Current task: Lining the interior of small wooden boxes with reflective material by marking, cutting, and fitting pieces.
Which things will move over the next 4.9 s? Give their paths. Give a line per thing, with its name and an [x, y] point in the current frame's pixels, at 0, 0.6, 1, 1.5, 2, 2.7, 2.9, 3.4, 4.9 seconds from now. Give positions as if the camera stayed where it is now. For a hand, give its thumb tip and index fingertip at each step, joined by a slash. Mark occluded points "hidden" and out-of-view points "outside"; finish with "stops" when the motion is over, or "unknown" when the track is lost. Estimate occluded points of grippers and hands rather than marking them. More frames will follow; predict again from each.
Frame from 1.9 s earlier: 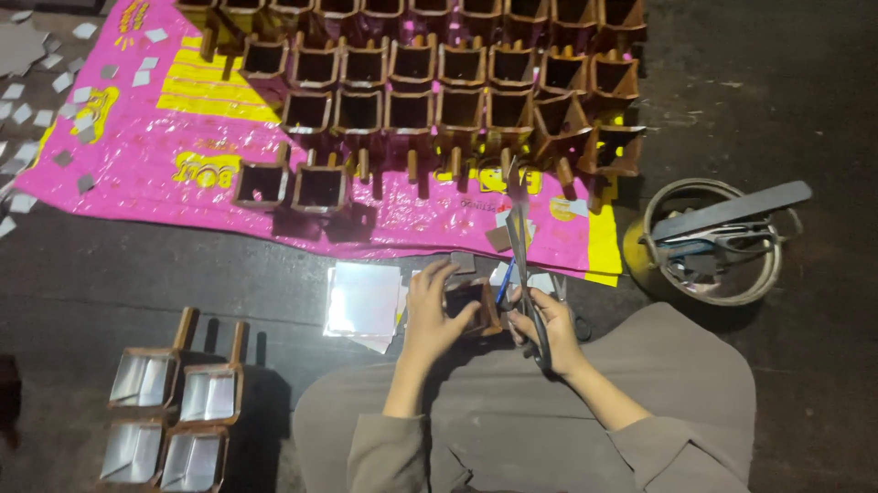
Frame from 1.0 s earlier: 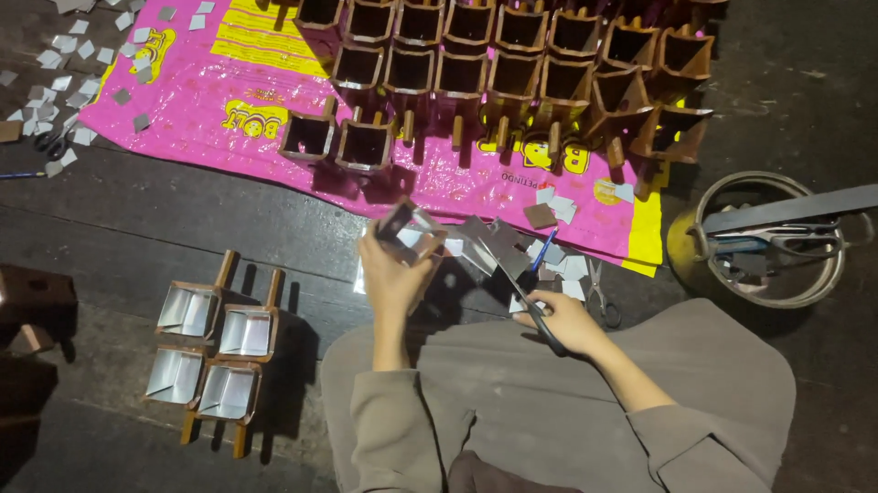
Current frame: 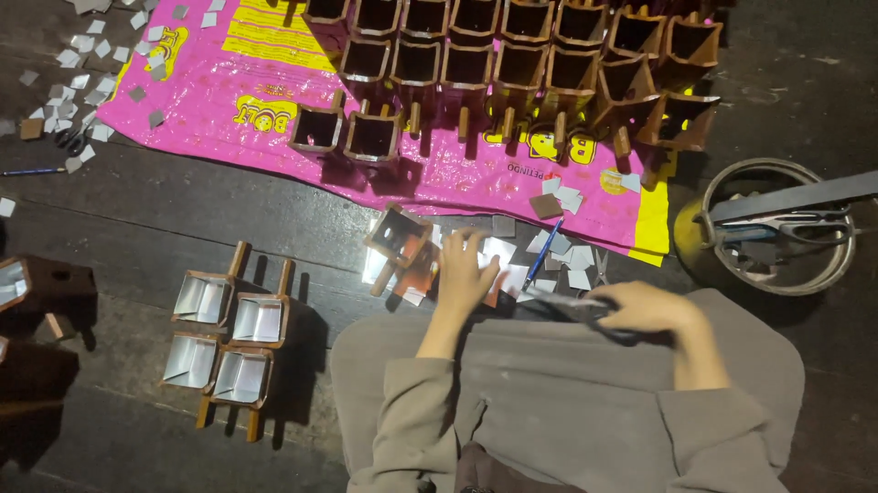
large black-handled scissors: [576, 310] [594, 260] stops
cross-shaped reflective liner: [491, 268] [516, 284] [516, 284] [501, 255] [496, 263] [502, 271] [504, 268] [503, 269] [494, 271]
small dark square template: [503, 226] [511, 233] [498, 250] [502, 277] [502, 278] [501, 273] [503, 272] [501, 272] [495, 272]
left hand: [497, 260]/[490, 236] [517, 247]/[493, 213] [488, 254]/[481, 243] [496, 297]/[486, 272] [493, 293]/[480, 274] stops
right hand: [604, 326]/[588, 302] [595, 281]/[613, 265] [581, 268]/[590, 248] [510, 265]/[512, 237] [514, 267]/[507, 239] [517, 257]/[514, 259] [519, 256]/[516, 258] [519, 257]/[516, 259] [503, 268]/[502, 267]

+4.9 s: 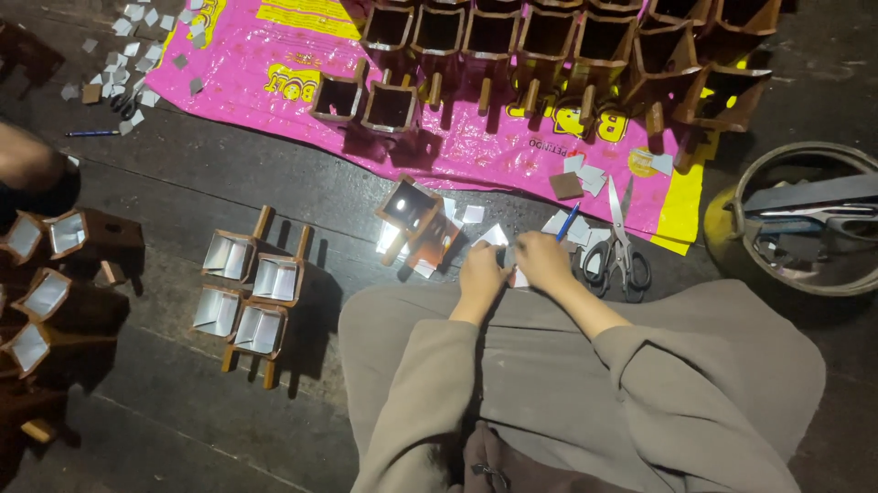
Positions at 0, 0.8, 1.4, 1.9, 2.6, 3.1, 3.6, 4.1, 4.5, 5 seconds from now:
cross-shaped reflective liner: [505, 255] [508, 255] [518, 247] [520, 247] [510, 254] [518, 251] [518, 249] [515, 240] [516, 248] [519, 247]
small dark square template: [503, 256] [500, 246] [512, 242] stops
left hand: [507, 272]/[501, 251] [490, 231]/[486, 231] [514, 261]/[499, 238] [514, 261]/[507, 236] [511, 260]/[508, 239] [514, 263]/[507, 240] [496, 239]/[487, 233] [500, 252]/[488, 244] [494, 250]/[464, 240] [510, 263]/[505, 239]
right hand: [520, 252]/[520, 250] [527, 227]/[526, 225] [535, 236]/[536, 224] [534, 237]/[535, 225] [514, 246]/[507, 237] [534, 236]/[532, 228] [544, 231]/[538, 225] [550, 233]/[544, 216] [540, 233]/[538, 224] [538, 233]/[537, 226]

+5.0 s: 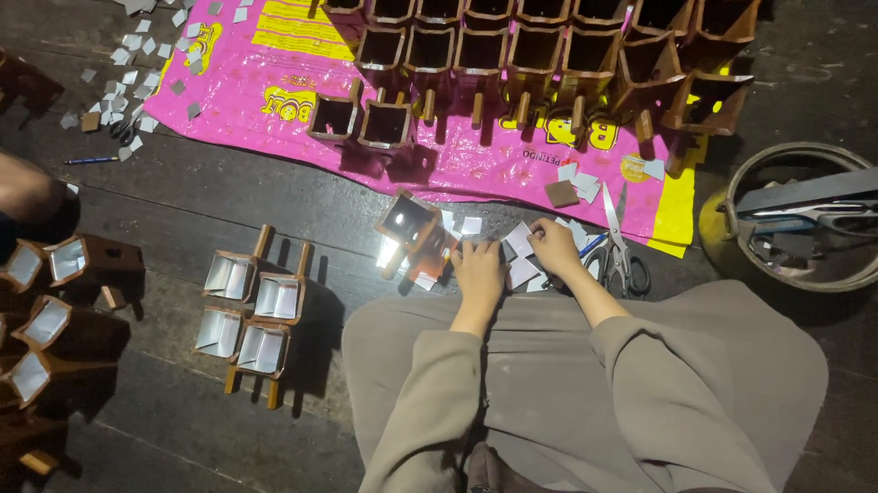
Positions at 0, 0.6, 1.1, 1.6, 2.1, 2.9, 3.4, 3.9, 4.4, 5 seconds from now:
right hand: [531, 239]/[531, 233] [532, 240]/[532, 233] [531, 240]/[529, 233] [529, 239]/[527, 235] [523, 257]/[532, 247] [541, 237]/[540, 229] [540, 234]/[538, 225] [540, 234]/[537, 226] [540, 234]/[538, 226] [520, 257]/[520, 222]

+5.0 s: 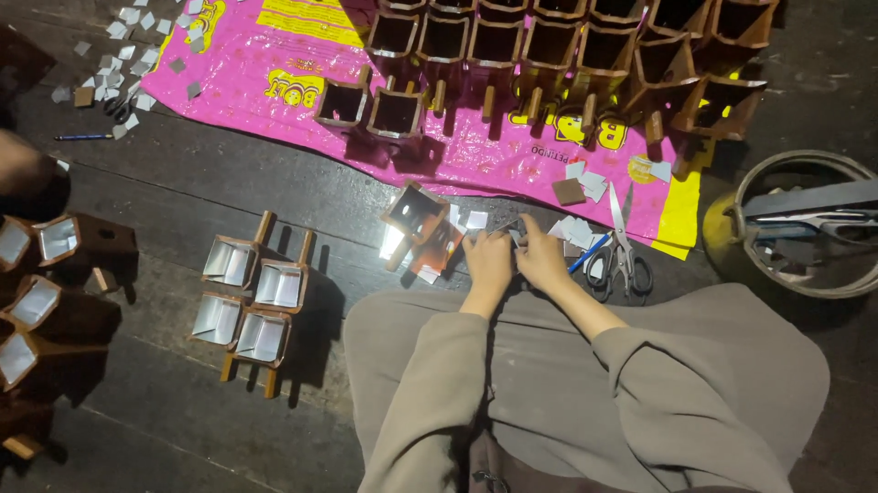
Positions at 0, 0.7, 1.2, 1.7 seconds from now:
cross-shaped reflective liner: [514, 242] [520, 249] [532, 251] [531, 253]
right hand: [521, 252]/[522, 218] [533, 243]/[536, 230] [558, 248]/[557, 235] [558, 251]/[558, 241]

